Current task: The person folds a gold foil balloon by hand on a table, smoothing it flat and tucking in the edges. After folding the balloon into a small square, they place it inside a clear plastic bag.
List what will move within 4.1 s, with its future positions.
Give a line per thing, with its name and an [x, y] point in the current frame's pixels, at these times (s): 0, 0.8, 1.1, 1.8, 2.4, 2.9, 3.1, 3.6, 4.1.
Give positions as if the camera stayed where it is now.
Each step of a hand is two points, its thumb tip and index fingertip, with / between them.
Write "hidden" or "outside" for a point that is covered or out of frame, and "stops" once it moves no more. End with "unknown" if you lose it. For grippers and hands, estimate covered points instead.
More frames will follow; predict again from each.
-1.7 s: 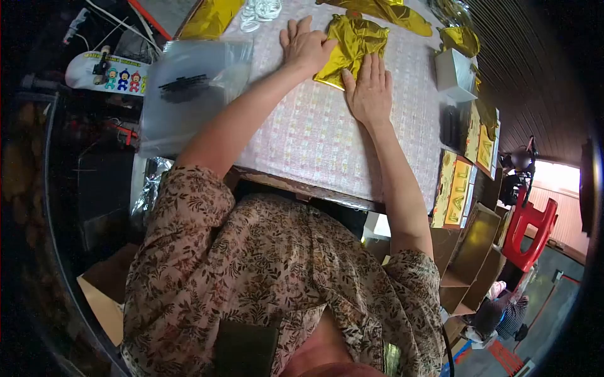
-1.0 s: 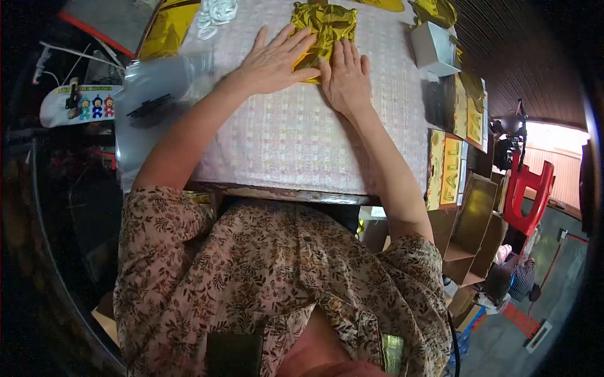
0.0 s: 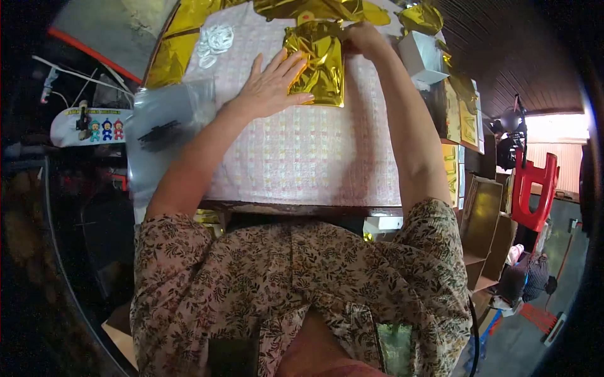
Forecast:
gold foil balloon: [315, 63] [319, 123] [323, 121] stops
left hand: [308, 99]/[302, 58] [285, 90]/[297, 78] [332, 91]/[347, 80] [337, 94]/[349, 85] [338, 96]/[350, 90] [335, 95]/[345, 85] [337, 94]/[345, 80] stops
right hand: [333, 33]/[335, 26] [348, 152]/[341, 145] [349, 150]/[345, 141] [353, 150]/[354, 143] [355, 153]/[358, 137] [370, 93]/[360, 74] [376, 91]/[359, 75] [368, 82]/[361, 73] [362, 92]/[350, 80]

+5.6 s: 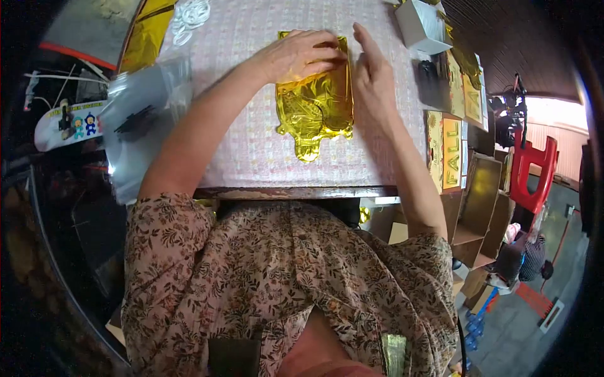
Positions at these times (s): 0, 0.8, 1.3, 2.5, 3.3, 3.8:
left hand: [325, 66]/[339, 54] [284, 28]/[286, 22] [319, 53]/[330, 35] [270, 81]/[273, 66] [279, 91]/[275, 66] [280, 92]/[275, 83]
right hand: [359, 58]/[356, 27] [316, 66]/[315, 46] [309, 68]/[309, 49] [322, 83]/[325, 53] [321, 85]/[315, 57] [320, 84]/[313, 60]

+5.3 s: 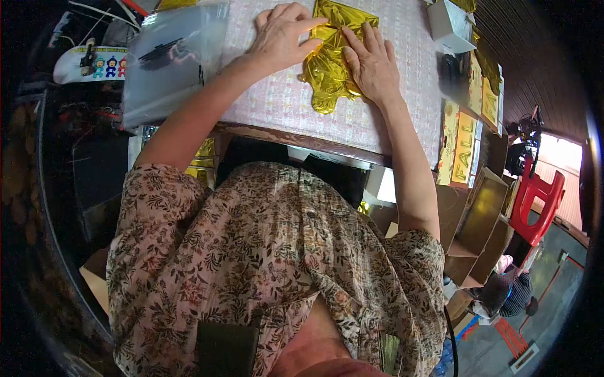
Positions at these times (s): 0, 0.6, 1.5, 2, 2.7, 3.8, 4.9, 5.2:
gold foil balloon: [338, 53] [337, 54] [343, 57] [340, 60] [341, 55] [348, 36] [343, 33] [348, 30]
left hand: [316, 40]/[326, 17] [324, 23]/[341, 9] [352, 47]/[370, 23] [352, 50]/[364, 19] [295, 46]/[317, 37] [322, 46]/[328, 37] [317, 42]/[298, 41] [321, 41]/[301, 41]

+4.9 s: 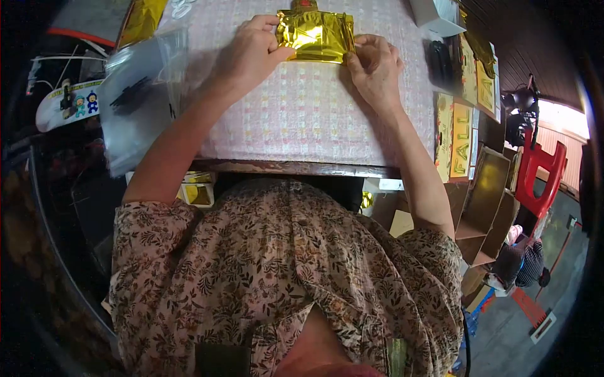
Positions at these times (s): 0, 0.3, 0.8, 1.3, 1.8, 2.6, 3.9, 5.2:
gold foil balloon: [314, 37] [320, 34] [331, 60] [326, 59] [323, 55] [323, 52] [324, 58] [325, 56]
left hand: [287, 53]/[267, 56] [291, 52]/[270, 56] [344, 120]/[359, 48] [348, 106]/[350, 95] [323, 66]/[313, 72] [329, 76]/[309, 69] [338, 38]/[342, 28] [285, 57]/[323, 22]
right hand: [350, 56]/[352, 54] [351, 61]/[352, 54] [358, 73]/[358, 61] [357, 81]/[357, 70] [354, 74]/[357, 68] [355, 84]/[346, 73] [358, 79]/[361, 75] [354, 88]/[356, 82]

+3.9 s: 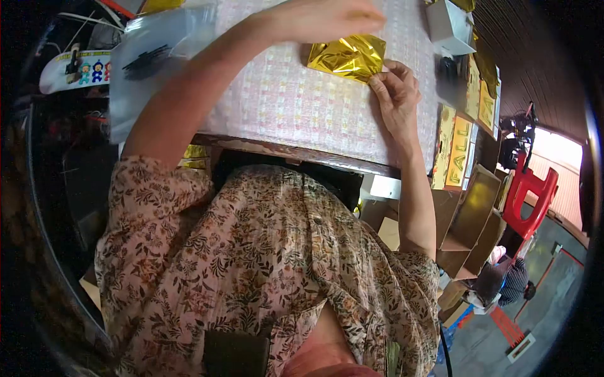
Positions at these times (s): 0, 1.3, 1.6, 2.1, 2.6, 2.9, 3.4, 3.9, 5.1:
left hand: [367, 38]/[370, 30] [309, 49]/[350, 23] [312, 60]/[346, 14] [328, 58]/[343, 16] [324, 49]/[327, 12] [324, 55]/[309, 2] [331, 57]/[327, 12] [328, 66]/[354, 49] [357, 67]/[353, 53]
right hand: [373, 80]/[376, 77] [368, 88]/[371, 82] [369, 85]/[370, 81] [373, 84]/[371, 82] [369, 84]/[371, 83] [372, 83]/[375, 76] [378, 80]/[390, 56] [376, 87]/[378, 90] [373, 89]/[380, 81]

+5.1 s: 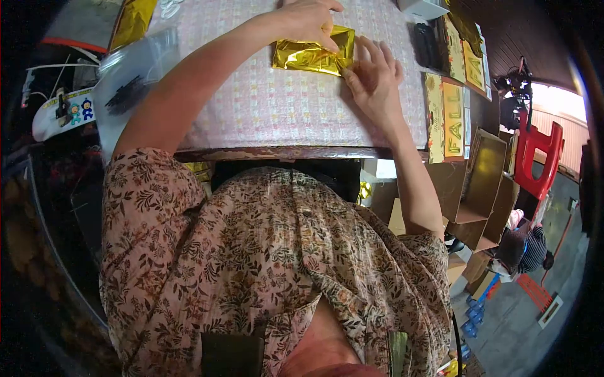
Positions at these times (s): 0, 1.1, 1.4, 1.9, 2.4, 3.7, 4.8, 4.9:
left hand: [326, 53]/[320, 40] [296, 46]/[282, 0] [314, 40]/[313, 17] [318, 40]/[311, 23] [303, 33]/[294, 11] [305, 64]/[316, 32] [305, 63]/[321, 33] [306, 62]/[322, 33]
right hand: [345, 72]/[351, 62] [308, 97]/[329, 59] stops

